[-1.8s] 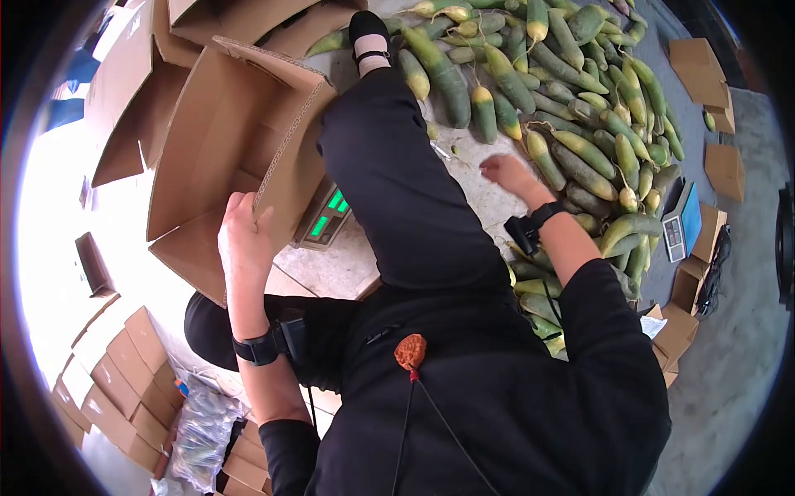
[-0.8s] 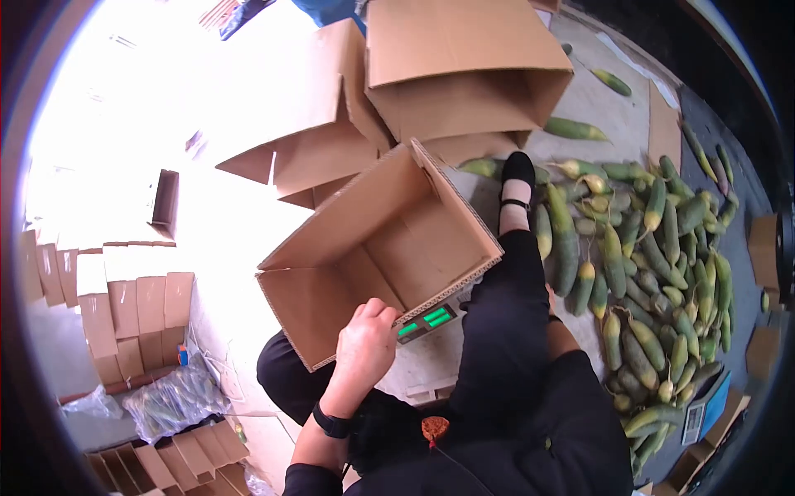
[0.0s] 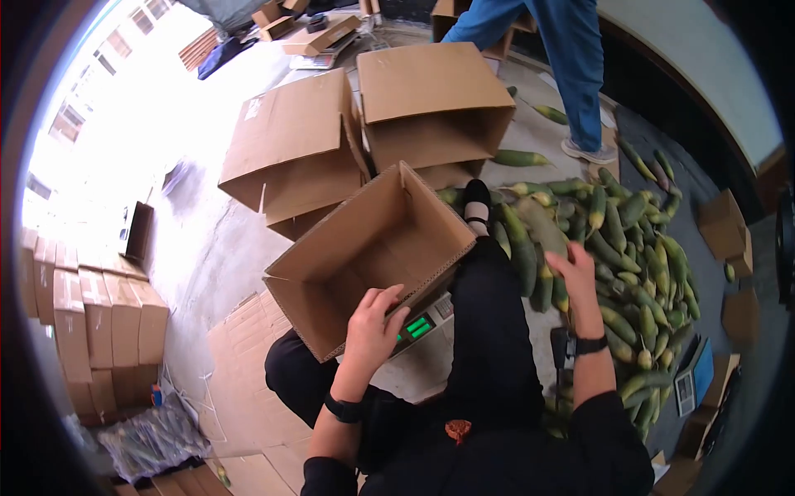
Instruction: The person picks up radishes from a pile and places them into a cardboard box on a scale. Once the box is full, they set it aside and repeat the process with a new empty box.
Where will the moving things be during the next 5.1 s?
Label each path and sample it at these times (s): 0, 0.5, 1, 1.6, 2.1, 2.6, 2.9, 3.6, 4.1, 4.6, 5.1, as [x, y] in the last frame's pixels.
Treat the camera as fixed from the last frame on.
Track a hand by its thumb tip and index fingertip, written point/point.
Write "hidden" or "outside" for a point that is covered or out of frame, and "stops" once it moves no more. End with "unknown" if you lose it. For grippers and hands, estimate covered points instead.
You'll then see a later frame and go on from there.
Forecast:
pale green radish: [542, 227] [372, 283] hidden hidden hidden hidden hidden [425, 287] stops
long green radish: hidden hidden hidden hidden [528, 359] [538, 365] [534, 367] [562, 259] [376, 268] [403, 282] [405, 265]
left hand: [403, 312]/[402, 290] [357, 321]/[352, 305] [365, 312]/[363, 303] [364, 309]/[363, 302] [362, 305]/[361, 300] [361, 304]/[361, 299] [362, 305]/[363, 301] [384, 328]/[377, 327] [384, 334]/[378, 331] [386, 332]/[380, 328] [387, 327]/[377, 327]
right hand: [548, 254]/[555, 255] [390, 295]/[397, 277] [393, 300]/[394, 291] [563, 294]/[563, 291] [529, 334]/[526, 327] [542, 380]/[553, 367] [545, 388]/[555, 371] [577, 297]/[592, 266] [405, 264]/[389, 248] [380, 316]/[374, 302] [545, 228]/[545, 217]

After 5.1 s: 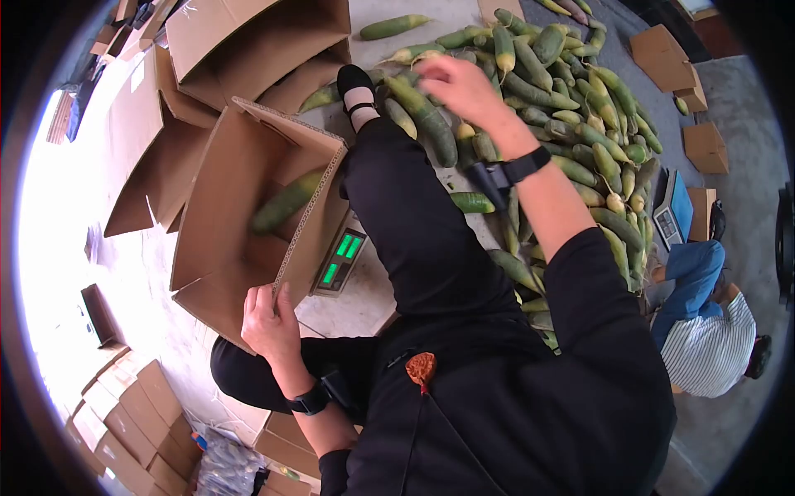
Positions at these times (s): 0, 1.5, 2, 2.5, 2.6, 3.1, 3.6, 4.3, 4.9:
long grey-green radish: hidden [512, 166] [311, 68] hidden hidden hidden [296, 220] stops
curved green radish: [517, 202] [517, 202] [517, 202] [517, 202] [517, 202] [517, 202] [517, 202] [499, 209] [478, 114]
right hand: [425, 85]/[422, 72] [509, 158]/[529, 137] [284, 100]/[328, 2] [265, 266]/[251, 243] [266, 266]/[253, 245] [248, 257]/[248, 247] [495, 134]/[506, 129] [496, 190]/[511, 184] [489, 115]/[502, 91]

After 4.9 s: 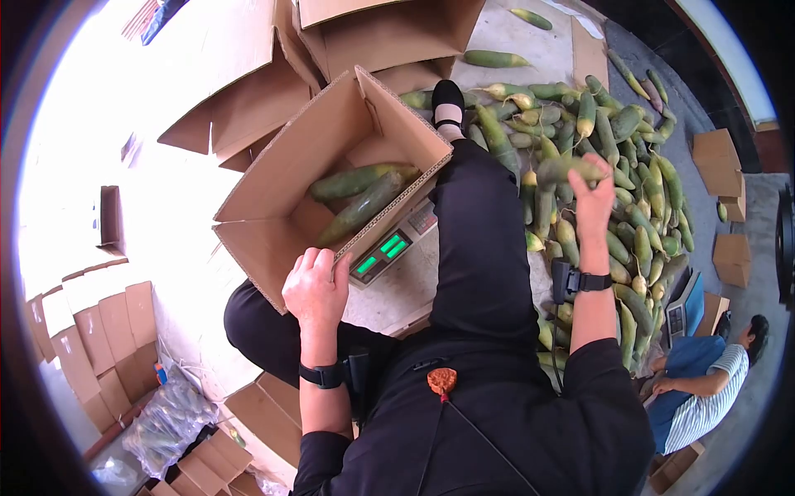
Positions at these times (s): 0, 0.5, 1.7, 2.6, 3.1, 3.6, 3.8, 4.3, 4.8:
curved green radish: [569, 170] [369, 128] [342, 160] stops
stout grey-green radish: [544, 210] [544, 210] [542, 209] [552, 193] [474, 104] [336, 210] [309, 235] stops
right hand: [572, 173]/[588, 156] [366, 152]/[377, 104] [546, 208]/[560, 199] [543, 198]/[559, 180] [456, 142]/[487, 65] [312, 232]/[297, 193] [390, 180]/[388, 152] [558, 219]/[558, 216] [539, 249]/[539, 237]

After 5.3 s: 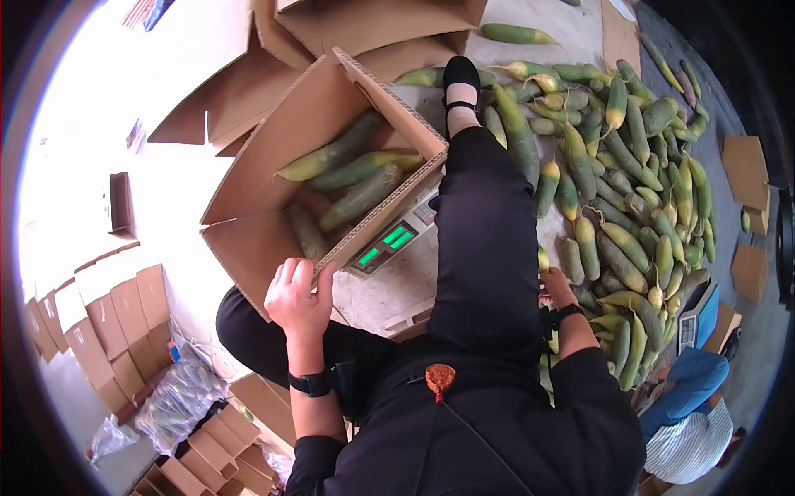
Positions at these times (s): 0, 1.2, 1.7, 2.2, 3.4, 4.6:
bright green radish with yellow end: [543, 259] [245, 200] [300, 211] [347, 185] stops
short green radish: [540, 318] [540, 318] [540, 318] [540, 318] [549, 252] [285, 238]
right hand: [541, 275]/[539, 271] [244, 144]/[226, 77] [309, 200]/[302, 182] [559, 214]/[561, 203] [540, 267]/[558, 250] [303, 246]/[282, 212]

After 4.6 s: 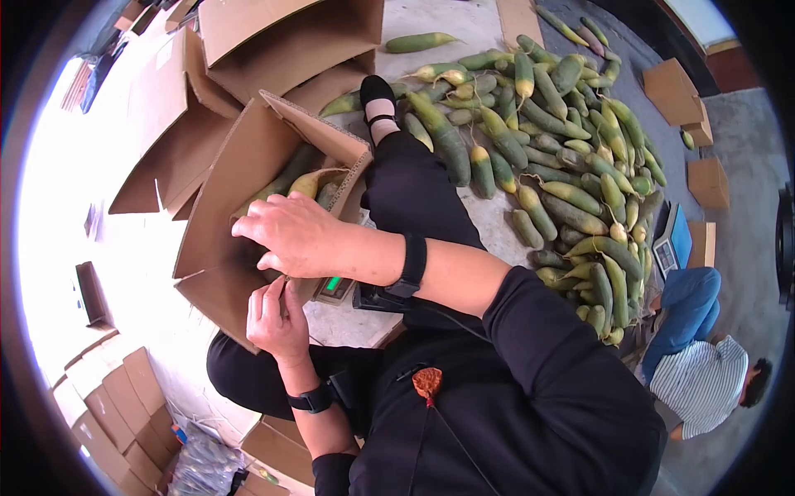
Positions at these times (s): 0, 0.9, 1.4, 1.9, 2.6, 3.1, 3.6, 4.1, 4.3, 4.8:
bright green radish: hidden hidden hidden [506, 264] [392, 86] [277, 245] stops
right hand: [269, 261]/[245, 234] [489, 295]/[495, 274] [493, 300]/[498, 290] [501, 272]/[509, 254] [400, 112]/[420, 53] [352, 177]/[348, 157] [470, 265]/[471, 249] [456, 268]/[463, 250] [457, 262]/[462, 253] [486, 238]/[501, 222]

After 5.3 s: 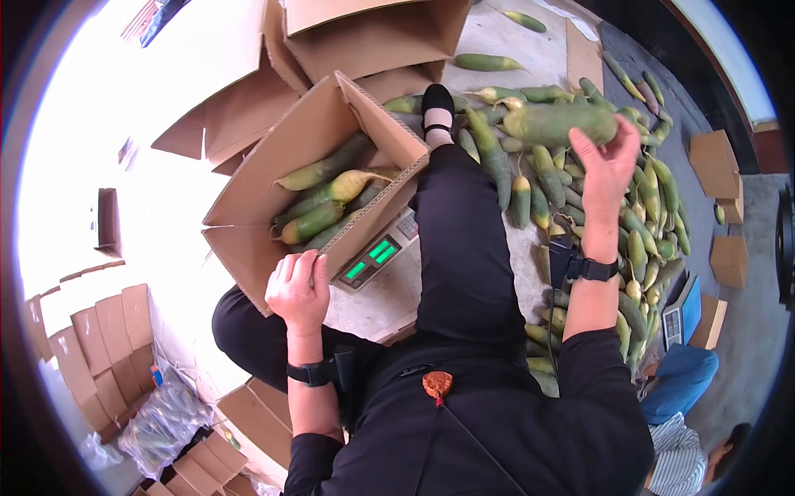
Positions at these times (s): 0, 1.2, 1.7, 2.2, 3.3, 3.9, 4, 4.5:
thick green radish: [559, 124] [327, 164] stops
yellowish green radish: [562, 252] [562, 252] [557, 241] [554, 239] [567, 135] [334, 187] [337, 193] [353, 220]
left hand: [320, 255]/[315, 255] [281, 263]/[296, 279] [246, 244]/[243, 230] [246, 241]/[246, 227] [217, 230]/[233, 244] [219, 227]/[233, 238] [220, 227]/[233, 233] [221, 227]/[237, 240]
right hand: [576, 130]/[608, 114] [522, 209]/[527, 202] [565, 232]/[567, 223] [564, 230]/[563, 227] [633, 114]/[620, 94] [307, 150]/[296, 148] [295, 208]/[288, 195] [477, 150]/[472, 136]

